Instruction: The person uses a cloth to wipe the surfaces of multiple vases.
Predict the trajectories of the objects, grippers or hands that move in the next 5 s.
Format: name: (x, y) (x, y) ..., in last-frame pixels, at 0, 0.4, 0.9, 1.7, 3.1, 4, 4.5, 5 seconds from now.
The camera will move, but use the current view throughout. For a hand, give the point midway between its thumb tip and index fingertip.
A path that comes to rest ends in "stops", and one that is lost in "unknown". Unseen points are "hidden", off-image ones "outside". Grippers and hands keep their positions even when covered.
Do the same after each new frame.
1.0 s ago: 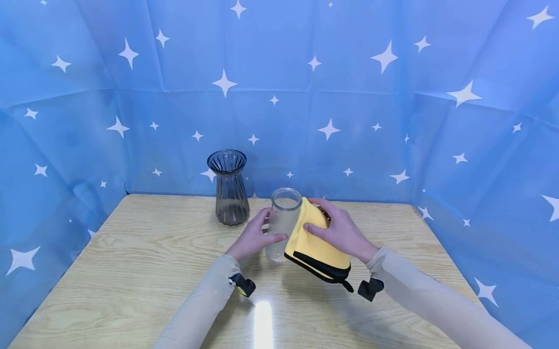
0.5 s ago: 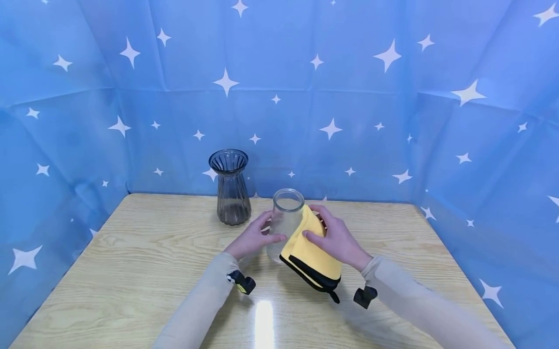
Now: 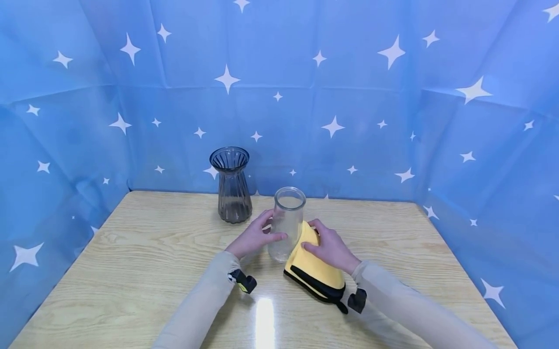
yellow cloth with black trim: (314, 268) (315, 273) (314, 275) (322, 260) (315, 258) (321, 276) (319, 276) (322, 263)
right hand: (311, 236) (310, 246) (310, 251) (314, 229) (313, 226) (312, 252) (312, 253) (313, 235)

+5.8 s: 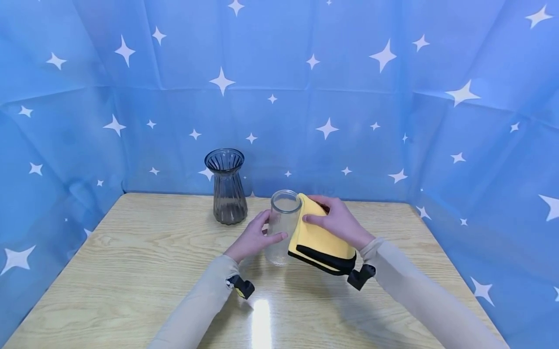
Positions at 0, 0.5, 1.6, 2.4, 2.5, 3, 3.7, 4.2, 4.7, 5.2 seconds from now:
yellow cloth with black trim: (321, 238) (317, 243) (317, 270) (317, 273) (317, 272) (320, 259) (321, 243) (315, 260) (316, 271) (315, 275)
right hand: (311, 208) (310, 213) (304, 248) (304, 250) (304, 250) (307, 231) (309, 212) (307, 232) (305, 246) (305, 254)

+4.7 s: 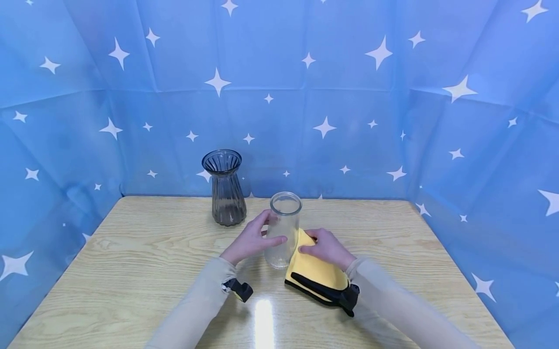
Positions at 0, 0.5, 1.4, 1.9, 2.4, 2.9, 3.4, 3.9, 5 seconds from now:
yellow cloth with black trim: (316, 270) (316, 274) (321, 250) (323, 239) (316, 256) (316, 270) (313, 273) (311, 266) (311, 248)
right hand: (305, 246) (304, 254) (306, 223) (308, 211) (307, 228) (304, 243) (304, 243) (304, 233) (304, 211)

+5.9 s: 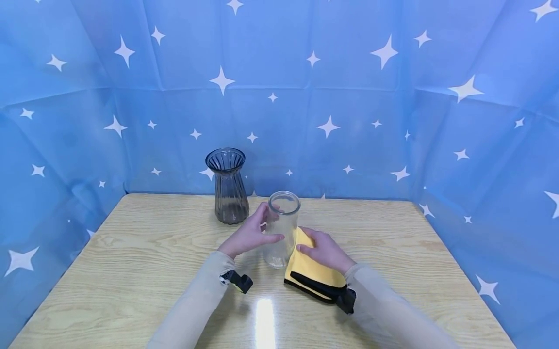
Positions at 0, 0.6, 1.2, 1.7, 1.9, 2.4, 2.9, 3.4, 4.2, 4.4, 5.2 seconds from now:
yellow cloth with black trim: (314, 267) (311, 273) (317, 262) (321, 240) (322, 237) (317, 245) (315, 264) (312, 270) (323, 237) (325, 230) (319, 255)
right hand: (304, 237) (301, 250) (302, 235) (306, 208) (307, 204) (305, 214) (302, 237) (302, 244) (306, 208) (308, 200) (304, 226)

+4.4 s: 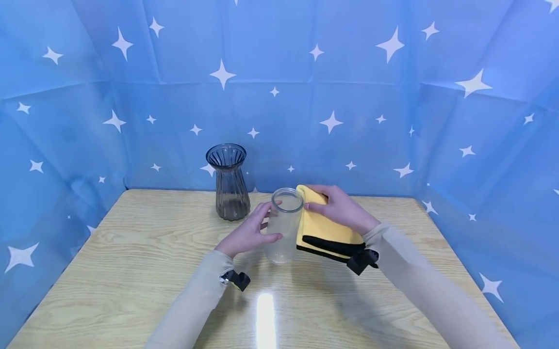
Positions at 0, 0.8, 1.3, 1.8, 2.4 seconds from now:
clear glass vase: (283, 226) (284, 227) (284, 227) (284, 215) (275, 195)
yellow cloth with black trim: (328, 228) (320, 252) (320, 264) (327, 267) (346, 257)
left hand: (289, 220) (289, 221) (288, 224) (289, 211) (277, 188)
right hand: (310, 197) (306, 223) (304, 237) (311, 239) (329, 231)

